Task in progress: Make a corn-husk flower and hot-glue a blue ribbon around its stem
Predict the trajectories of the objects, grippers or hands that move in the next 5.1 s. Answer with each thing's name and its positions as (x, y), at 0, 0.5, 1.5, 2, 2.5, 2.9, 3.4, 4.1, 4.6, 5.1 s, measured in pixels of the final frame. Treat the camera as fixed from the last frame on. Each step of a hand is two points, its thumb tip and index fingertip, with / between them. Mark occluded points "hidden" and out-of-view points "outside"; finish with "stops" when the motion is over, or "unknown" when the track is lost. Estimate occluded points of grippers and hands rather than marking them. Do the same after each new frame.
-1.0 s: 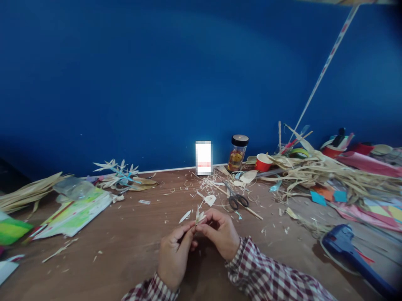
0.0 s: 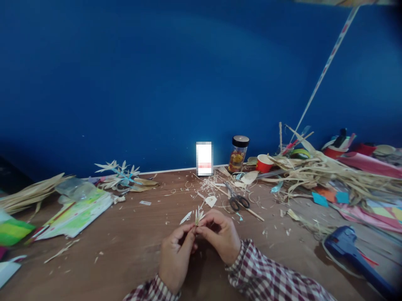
corn-husk flower: (197, 219) (196, 218) (197, 218) (188, 212) (182, 209) (176, 204) (179, 207) (184, 209) stops
corn-husk petal: (201, 216) (200, 214) (201, 214) (204, 214) (210, 217) (220, 226) (221, 229) stops
blue hot glue gun: (349, 253) (349, 253) (349, 253) (349, 253) (349, 253) (349, 253) (349, 253) (356, 256) (374, 256) outside
ring-shaped glue gun stand: (339, 254) (339, 254) (339, 254) (339, 254) (339, 254) (339, 254) (339, 254) (339, 254) (360, 259) (352, 230)
left hand: (196, 231)/(198, 225) (196, 230)/(197, 226) (196, 230)/(198, 226) (189, 222)/(191, 220) (185, 218)/(186, 216) (178, 215)/(179, 211) (182, 217)/(183, 213) (190, 223)/(189, 219) stops
right hand: (198, 228)/(199, 227) (198, 228)/(198, 228) (199, 227)/(199, 227) (205, 219)/(204, 215) (213, 222)/(212, 214) (224, 230)/(220, 223) (261, 206)/(256, 207) (368, 274)/(369, 266) (397, 284)/(396, 272) outside

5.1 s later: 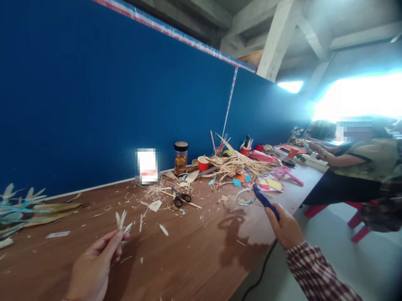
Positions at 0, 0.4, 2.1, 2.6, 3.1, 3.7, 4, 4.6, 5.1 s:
corn-husk flower: (121, 222) (120, 222) hidden (123, 222) (124, 222) (124, 223) (122, 223) (109, 222) (115, 221)
blue hot glue gun: (264, 201) (264, 193) (263, 186) (244, 189) (264, 182) (227, 212) (234, 203) (159, 207) (162, 208)
ring-shaped glue gun stand: (246, 197) (249, 196) (246, 210) (224, 213) (242, 208) (227, 214) (226, 212) stops
right hand: (266, 209)/(267, 210) (270, 203)/(271, 202) (260, 194)/(262, 192) (244, 200)/(245, 196) (261, 193)/(263, 188) (232, 220)/(229, 213) (229, 217)/(232, 206) (162, 207)/(156, 224) (165, 207)/(153, 223)

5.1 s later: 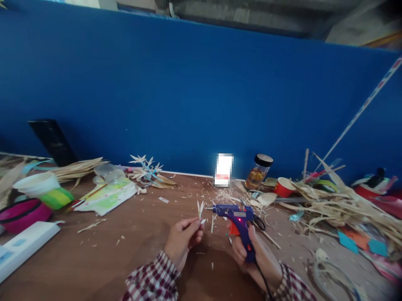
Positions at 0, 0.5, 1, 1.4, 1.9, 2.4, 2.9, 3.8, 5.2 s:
blue hot glue gun: (239, 221) (234, 232) (234, 231) (234, 230) (233, 230) (233, 230) (233, 230) (234, 230) (283, 239)
right hand: (250, 225)/(235, 236) (238, 248)/(229, 243) (237, 247)/(228, 244) (238, 246)/(228, 242) (238, 246)/(227, 240) (238, 245)/(227, 239) (237, 246)/(227, 240) (238, 245)/(228, 237) (304, 261)/(290, 236)

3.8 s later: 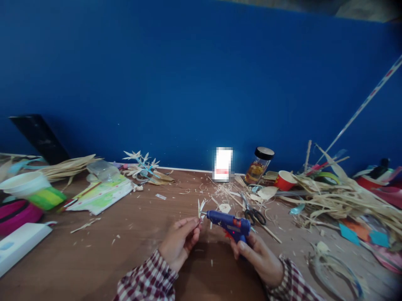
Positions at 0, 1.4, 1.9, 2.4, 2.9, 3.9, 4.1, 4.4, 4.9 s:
corn-husk flower: (200, 210) (198, 207) (201, 210) (200, 209) (203, 212) (209, 219) stops
corn-husk petal: hidden (235, 241) (235, 241) (235, 241) (231, 239) (213, 217) stops
blue hot glue gun: (234, 227) (284, 236) (349, 280) (353, 286) stops
left hand: (198, 220)/(199, 220) (200, 221)/(201, 218) (201, 225)/(203, 221) (204, 223)/(203, 220) (208, 225)/(206, 223) (209, 229)/(209, 229) stops
right hand: (238, 242)/(227, 234) (308, 258)/(292, 232) outside/(365, 292) outside (237, 242)/(235, 243) (211, 212)/(213, 215) (214, 210)/(214, 212) (212, 213)/(212, 214) (211, 214)/(212, 216)

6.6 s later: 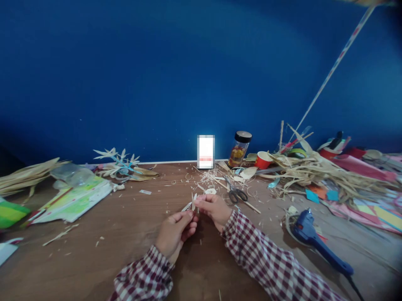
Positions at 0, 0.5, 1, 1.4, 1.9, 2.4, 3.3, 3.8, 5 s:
right hand: (195, 202)/(197, 203) (196, 202)/(197, 202) (196, 202)/(197, 202) (195, 203)/(196, 202) (193, 207)/(193, 206) (194, 207)/(192, 210) (192, 210)/(193, 212) (193, 211)/(193, 215) (192, 209)/(188, 216)

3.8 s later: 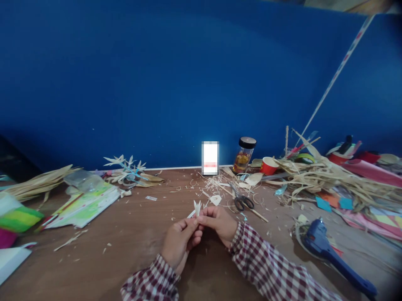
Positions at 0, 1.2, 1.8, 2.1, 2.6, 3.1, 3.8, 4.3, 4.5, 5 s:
corn-husk flower: (197, 210) (196, 208) (194, 209) (194, 208) (192, 210) (191, 211) (190, 210) stops
left hand: (201, 220)/(201, 223) (198, 220)/(202, 216) (198, 219)/(199, 227) (198, 219)/(201, 225) (196, 219)/(198, 218) (199, 221)/(200, 222) (195, 218)/(196, 223) (195, 216)/(200, 217) stops

